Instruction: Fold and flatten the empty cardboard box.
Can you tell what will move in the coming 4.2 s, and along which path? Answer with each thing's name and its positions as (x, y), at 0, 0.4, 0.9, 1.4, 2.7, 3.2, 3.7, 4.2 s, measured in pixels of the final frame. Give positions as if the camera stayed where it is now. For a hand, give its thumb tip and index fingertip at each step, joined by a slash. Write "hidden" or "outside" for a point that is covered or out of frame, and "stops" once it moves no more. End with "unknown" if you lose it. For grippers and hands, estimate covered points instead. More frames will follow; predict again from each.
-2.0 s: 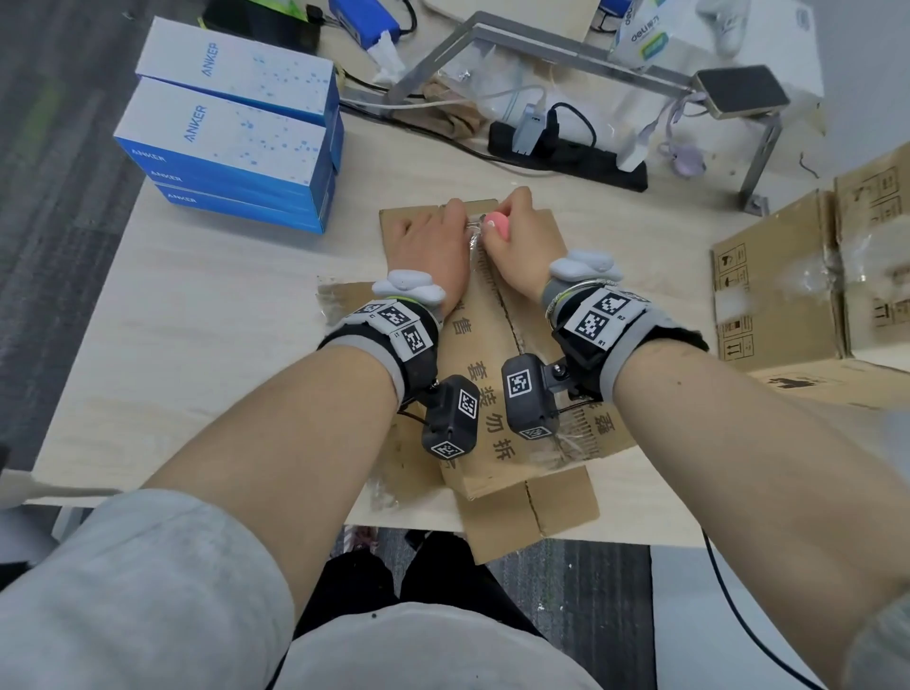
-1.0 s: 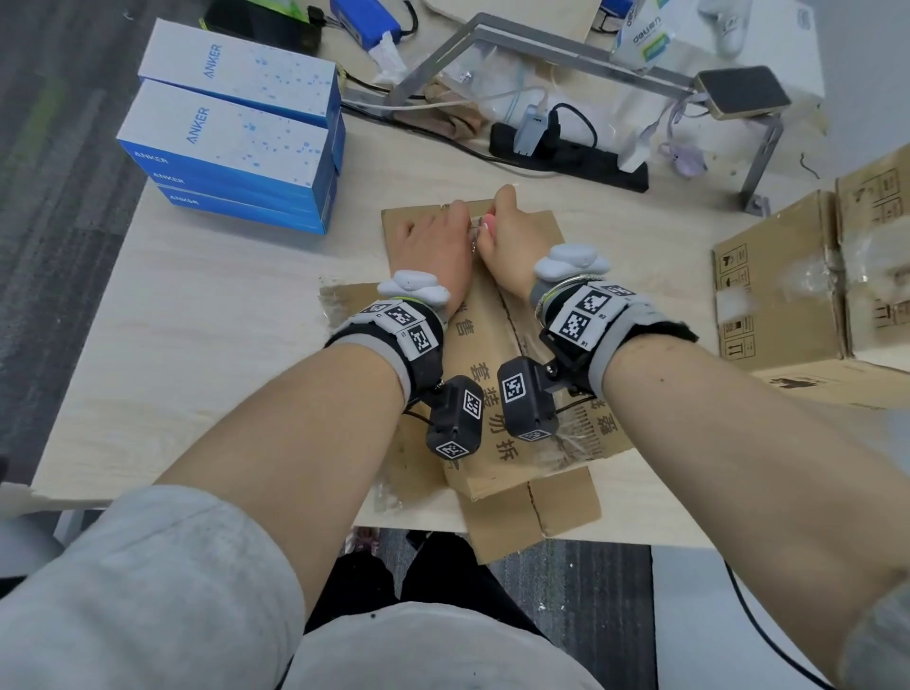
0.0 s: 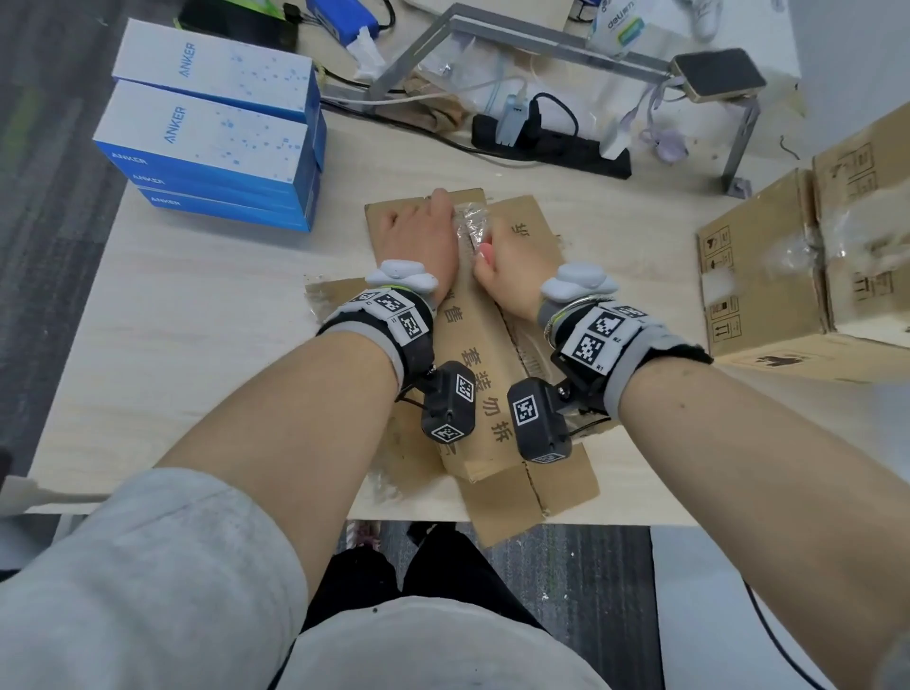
small pink box cutter: (486, 253) (501, 225) (478, 214) (468, 216) (492, 252) (473, 210) (468, 205) (471, 221)
left hand: (441, 218)/(444, 216) (449, 244)/(448, 224) (458, 248)/(449, 240) (455, 251)/(450, 235) stops
right hand: (478, 251)/(486, 239) (485, 221)/(496, 217) (472, 208)/(483, 208) (464, 219)/(477, 211) (487, 252)/(495, 243) (468, 210)/(479, 207) (467, 210)/(479, 203) (465, 227)/(479, 215)

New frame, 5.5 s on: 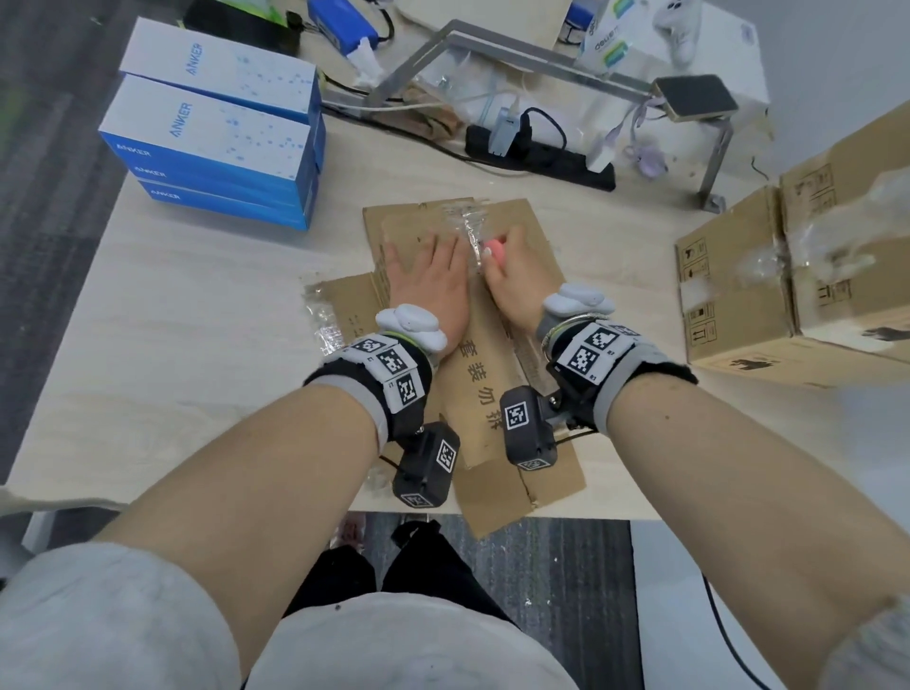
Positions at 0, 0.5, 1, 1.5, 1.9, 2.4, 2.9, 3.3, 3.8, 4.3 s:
small pink box cutter: (493, 252) (476, 244) (479, 258) (486, 246) (489, 258) (496, 269) (499, 275) (513, 274) (497, 270) (501, 279)
taped brown cardboard box: (486, 320) (485, 319) (485, 319) (489, 301) stops
left hand: (460, 267)/(455, 233) (459, 277)/(458, 241) (457, 275)/(455, 241) (475, 282)/(469, 246) (471, 282)/(467, 246) (472, 284)/(465, 247) (467, 284)/(458, 245) (487, 305)/(474, 266) stops
right hand: (485, 250)/(493, 247) (465, 245)/(476, 241) (474, 260)/(484, 248) (482, 249)/(494, 236) (479, 254)/(494, 242) (489, 278)/(498, 259) (497, 278)/(503, 273) (504, 271)/(511, 266) (493, 266)/(503, 263) (494, 279)/(503, 274)

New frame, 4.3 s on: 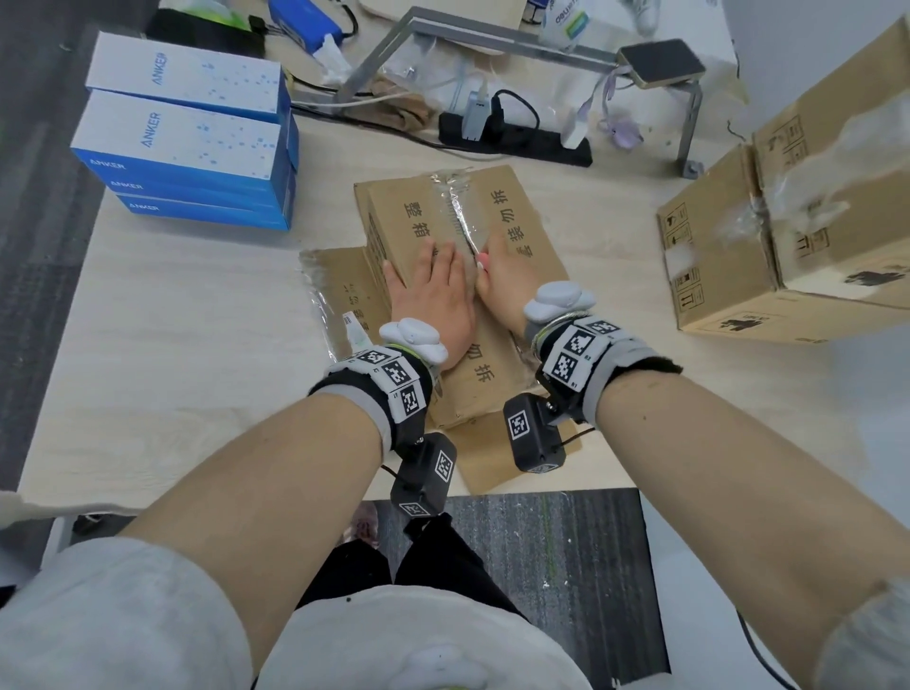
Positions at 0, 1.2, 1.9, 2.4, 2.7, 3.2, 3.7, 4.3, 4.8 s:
small pink box cutter: (483, 259) (497, 268) (500, 275) (508, 290) (511, 291) (516, 300) (520, 313) (535, 321) (530, 324)
taped brown cardboard box: (478, 280) (485, 271) (486, 270) (490, 271) (492, 270) (493, 273) (494, 272) stops
left hand: (467, 282)/(454, 250) (480, 290)/(468, 256) (493, 315)/(483, 269) (489, 312)/(479, 269) (495, 307)/(483, 267) (520, 380)/(493, 297) (517, 375)/(494, 297) (505, 369)/(503, 308) (501, 369)/(502, 307)
right hand: (476, 259)/(485, 253) (496, 272)/(501, 267) (491, 280)/(503, 273) (504, 295)/(511, 290) (509, 295)/(517, 285) (511, 305)/(519, 293) (515, 316)/(528, 295) (528, 321)/(537, 315) (529, 328)/(536, 316)

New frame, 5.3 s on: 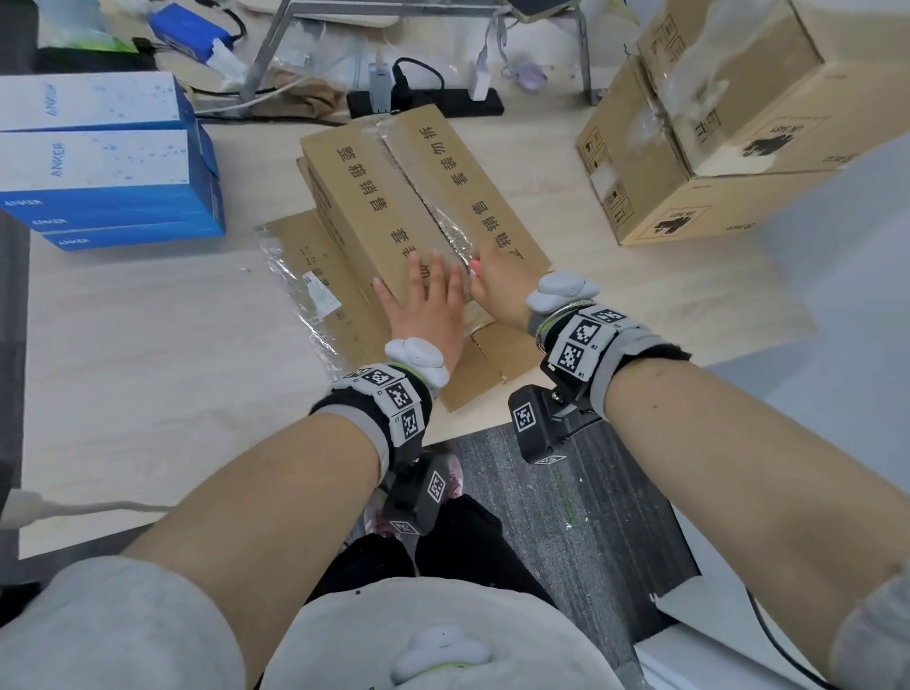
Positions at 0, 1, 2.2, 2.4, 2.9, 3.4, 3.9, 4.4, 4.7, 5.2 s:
small pink box cutter: (475, 267) (492, 288) (491, 284) (502, 277) (455, 188) (401, 120) (394, 124) (396, 143) (397, 144) (398, 152)
left hand: (456, 307)/(450, 256) (451, 305)/(451, 254) (456, 310)/(457, 257) (463, 309)/(460, 256) (420, 217)/(402, 190) (401, 175)/(383, 141) (402, 178)/(382, 152) (399, 182)/(382, 159) (393, 178)/(382, 152) (391, 175)/(379, 151)
right hand: (471, 267)/(476, 260) (496, 295)/(496, 278) (491, 289)/(491, 274) (499, 286)/(507, 286) (446, 182)/(455, 184) (392, 111)/(404, 112) (393, 122)/(400, 115) (395, 143)/(402, 135) (404, 142)/(411, 127) (406, 148)/(413, 131)

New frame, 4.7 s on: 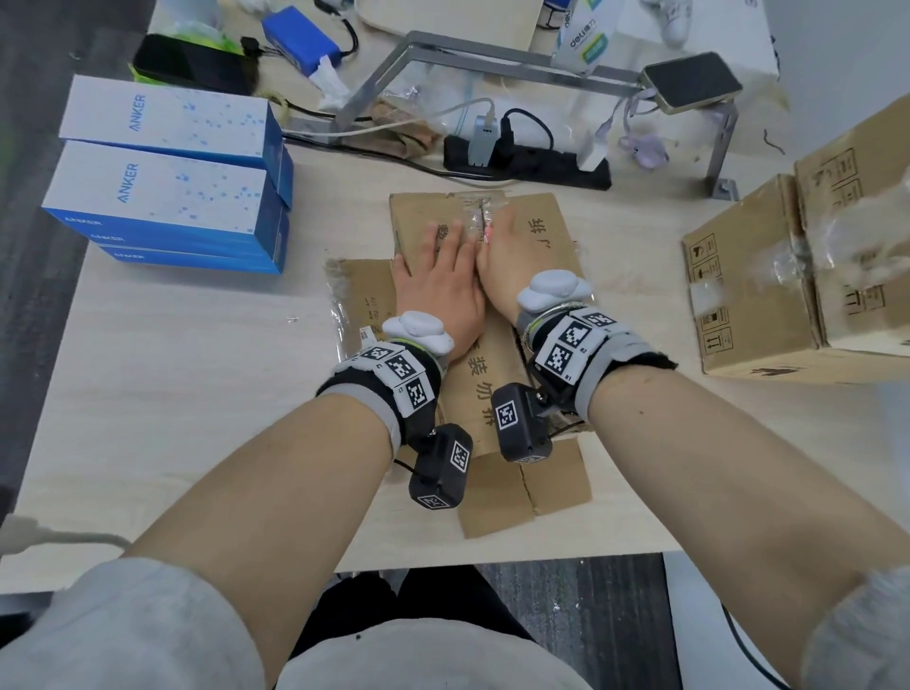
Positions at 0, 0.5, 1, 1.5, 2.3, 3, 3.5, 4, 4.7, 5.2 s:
small pink box cutter: (486, 233) (486, 247) (489, 261) (497, 271) (511, 289) (511, 307) (515, 322) (521, 331) (529, 349) (534, 368)
taped brown cardboard box: (498, 313) (497, 314) (498, 316) (499, 318) (497, 321) (498, 323) (500, 326) (502, 326) (509, 328) (512, 334)
left hand: (472, 273)/(467, 236) (471, 271)/(465, 236) (471, 291)/(470, 254) (481, 308)/(478, 268) (493, 335)/(483, 289) (490, 335)/(483, 289) (495, 353)/(483, 307) (512, 387)/(500, 335) (507, 383)/(497, 331) (536, 438)/(507, 358)
right hand: (495, 237)/(507, 216) (496, 248)/(509, 225) (499, 259)/(507, 245) (503, 271)/(511, 262) (506, 286)/(519, 282) (517, 308)/(527, 301) (522, 324)/(525, 315) (518, 335)/(531, 325) (525, 351)/(538, 352) (536, 370)/(546, 364)

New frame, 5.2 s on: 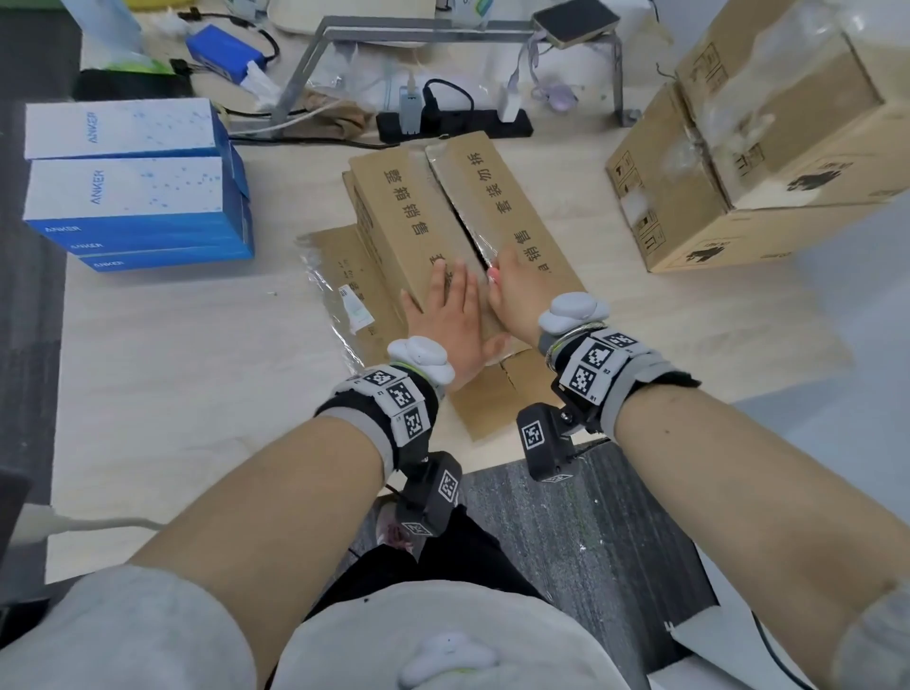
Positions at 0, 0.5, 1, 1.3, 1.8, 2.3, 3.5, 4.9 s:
small pink box cutter: (493, 275) (500, 288) (515, 292) (523, 297) (538, 308) (564, 325) (591, 326) (604, 333)
taped brown cardboard box: (468, 246) (471, 245) (474, 239) (475, 237) (475, 235) (476, 234) (494, 250) (497, 249)
left hand: (508, 330)/(469, 271) (504, 339)/(466, 273) (489, 322)/(479, 273) (489, 326)/(481, 273) (487, 314)/(484, 266) (512, 321)/(504, 268) (572, 300)/(560, 291) (575, 271)/(561, 276)
right hand: (495, 274)/(503, 270) (500, 286)/(509, 284) (515, 295)/(522, 288) (523, 297)/(529, 292) (537, 315)/(540, 297) (556, 322)/(563, 312) (596, 325)/(599, 301) (607, 330)/(609, 322)

